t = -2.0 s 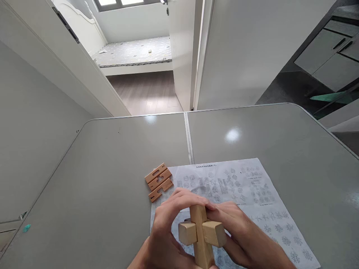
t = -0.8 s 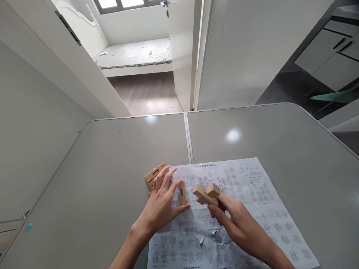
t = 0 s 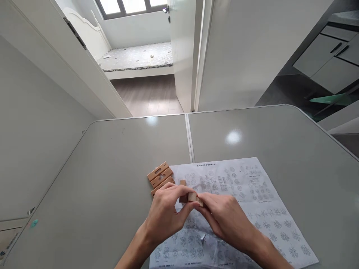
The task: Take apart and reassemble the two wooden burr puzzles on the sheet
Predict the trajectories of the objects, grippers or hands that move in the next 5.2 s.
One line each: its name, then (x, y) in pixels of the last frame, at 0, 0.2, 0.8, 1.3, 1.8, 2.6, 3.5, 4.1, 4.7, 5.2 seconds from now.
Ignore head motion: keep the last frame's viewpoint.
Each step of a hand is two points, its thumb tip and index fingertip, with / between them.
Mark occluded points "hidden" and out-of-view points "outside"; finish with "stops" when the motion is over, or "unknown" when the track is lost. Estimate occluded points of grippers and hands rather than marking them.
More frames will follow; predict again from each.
light notched wooden bar: (191, 197) (193, 196) (190, 198) (198, 211) (198, 200) (192, 191) (183, 186) stops
light notched wooden bar: (199, 200) (201, 200) (198, 205) (201, 212) (210, 175) (200, 186) (189, 184) stops
left hand: (198, 201)/(194, 199) (199, 199)/(196, 199) (195, 187)/(191, 195) (209, 196)/(194, 205) (207, 188)/(197, 194) (191, 177)/(188, 181) (149, 146)/(151, 150) (164, 151)/(157, 157) stops
right hand: (196, 205)/(200, 212) (197, 203)/(197, 206) (204, 203)/(197, 202) (212, 206)/(203, 209) (220, 184)/(217, 180) (199, 191)/(206, 194) (198, 185)/(205, 190) (201, 159)/(205, 169) stops

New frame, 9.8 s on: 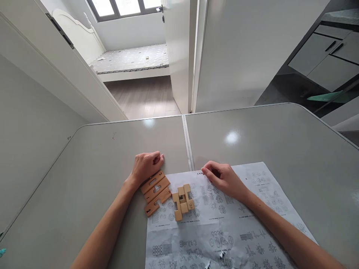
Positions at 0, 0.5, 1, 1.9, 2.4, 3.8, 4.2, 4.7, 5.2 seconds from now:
light notched wooden bar: (177, 206) (177, 206) (177, 206) (177, 206) (177, 206) (177, 206) (177, 206) (170, 204) (151, 192)
light notched wooden bar: (183, 200) (183, 200) (183, 200) (183, 200) (183, 200) (183, 200) (183, 200) (178, 198) (159, 188)
light notched wooden bar: (189, 197) (189, 197) (189, 197) (189, 197) (189, 197) (189, 197) (189, 197) (185, 193) (168, 183)
flat wooden piece with closed slot: (152, 181) (152, 181) (154, 180) (153, 181) (152, 183) (190, 239) (214, 214) (208, 197) (185, 182)
flat notched wooden piece: (157, 189) (157, 189) (157, 189) (158, 189) (157, 192) (194, 259) (223, 230) (217, 209) (194, 192)
flat notched wooden piece: (158, 201) (158, 201) (159, 199) (160, 198) (160, 200) outside (225, 245) (219, 221) (197, 200)
left hand: (162, 156)/(152, 164) (160, 164)/(155, 169) (159, 201)/(157, 178) (154, 196)/(157, 175) (154, 201)/(154, 179) (174, 264)/(194, 238) (209, 237)/(218, 216) (205, 219)/(210, 197) (187, 201)/(186, 183)

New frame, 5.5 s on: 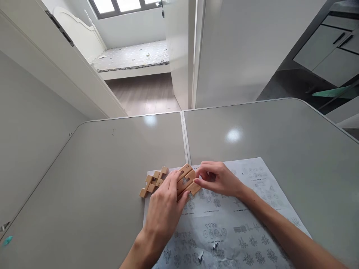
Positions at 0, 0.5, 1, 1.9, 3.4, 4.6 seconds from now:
flat wooden piece with closed slot: (182, 173) (183, 171) (184, 169) (181, 171) (188, 167) (190, 169)
flat notched wooden piece: (191, 190) (191, 194) (194, 195) (198, 196) (202, 171) (194, 173)
left hand: (183, 190)/(182, 172) (179, 179)/(184, 170) (181, 174)/(186, 175) (182, 172)/(185, 175) (187, 180)/(187, 161) (184, 180)/(191, 165)
right hand: (194, 180)/(200, 182) (192, 199)/(195, 186) (195, 204)/(197, 189) (200, 201)/(203, 196) (199, 172)/(206, 177) (200, 186)/(199, 180)

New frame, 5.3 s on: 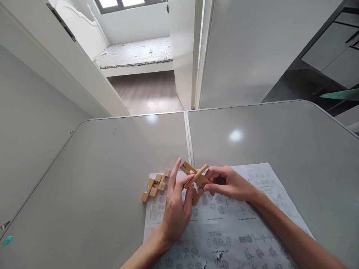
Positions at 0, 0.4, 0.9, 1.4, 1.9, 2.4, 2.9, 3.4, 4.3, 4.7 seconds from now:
flat wooden piece with closed slot: (196, 176) (197, 176) (192, 173) (191, 173) (192, 178) (202, 191) (209, 214) (207, 197) (210, 205) (213, 208)
flat notched wooden piece: (196, 195) (196, 195) (196, 195) (199, 191) (212, 179) (215, 167) (244, 212) (235, 202) (227, 177) (221, 186)
flat notched wooden piece: (195, 176) (195, 175) (189, 174) (187, 174) (190, 178) (201, 191) (210, 210) (208, 194) (217, 207) (219, 208)
left hand: (189, 186)/(196, 177) (190, 186)/(196, 178) (182, 177)/(186, 175) (181, 174)/(183, 173) (182, 178)/(181, 174) (191, 189)/(192, 181) (201, 198)/(202, 192) (181, 183)/(192, 182) (201, 192)/(197, 211) (204, 195)/(202, 212)
right hand: (203, 189)/(207, 189) (202, 191)/(208, 191) (205, 181)/(213, 187) (199, 199)/(200, 186) (203, 179)/(199, 174) (213, 163)/(208, 160) (220, 199)/(219, 205) (215, 183)/(221, 190) (224, 167)/(220, 173) (219, 178)/(217, 184)

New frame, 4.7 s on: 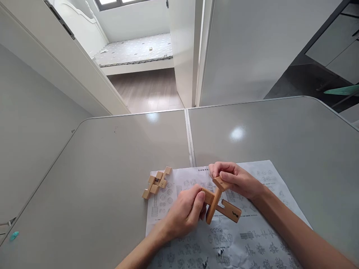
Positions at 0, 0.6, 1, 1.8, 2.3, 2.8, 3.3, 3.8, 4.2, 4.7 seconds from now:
flat wooden piece with closed slot: (214, 205) (213, 206) (212, 208) (203, 186) (205, 190) (203, 185) (201, 180) (198, 177) stops
flat notched wooden piece: (222, 182) (222, 189) (223, 193) (201, 188) (205, 190) (201, 190) (196, 186) (192, 182) stops
flat notched wooden piece: (220, 205) (221, 207) (221, 208) (210, 192) (211, 197) (204, 187) (203, 185) (201, 182) (199, 182) (198, 180)
left hand: (204, 192)/(202, 209) (205, 193)/(201, 208) (205, 193)/(201, 208) (192, 182)/(198, 190) (193, 182)/(195, 188) (194, 181)/(199, 174) (191, 179)/(197, 170) (205, 196)/(190, 166) (210, 197)/(190, 167) (210, 195)/(189, 168)
right hand: (219, 175)/(218, 181) (219, 180)/(218, 189) (220, 181)/(218, 191) (208, 174)/(198, 177) (208, 178)/(202, 181) (205, 174)/(200, 172) (202, 171)/(199, 171) (203, 168)/(199, 170) (203, 170)/(200, 174) (205, 170)/(201, 175)

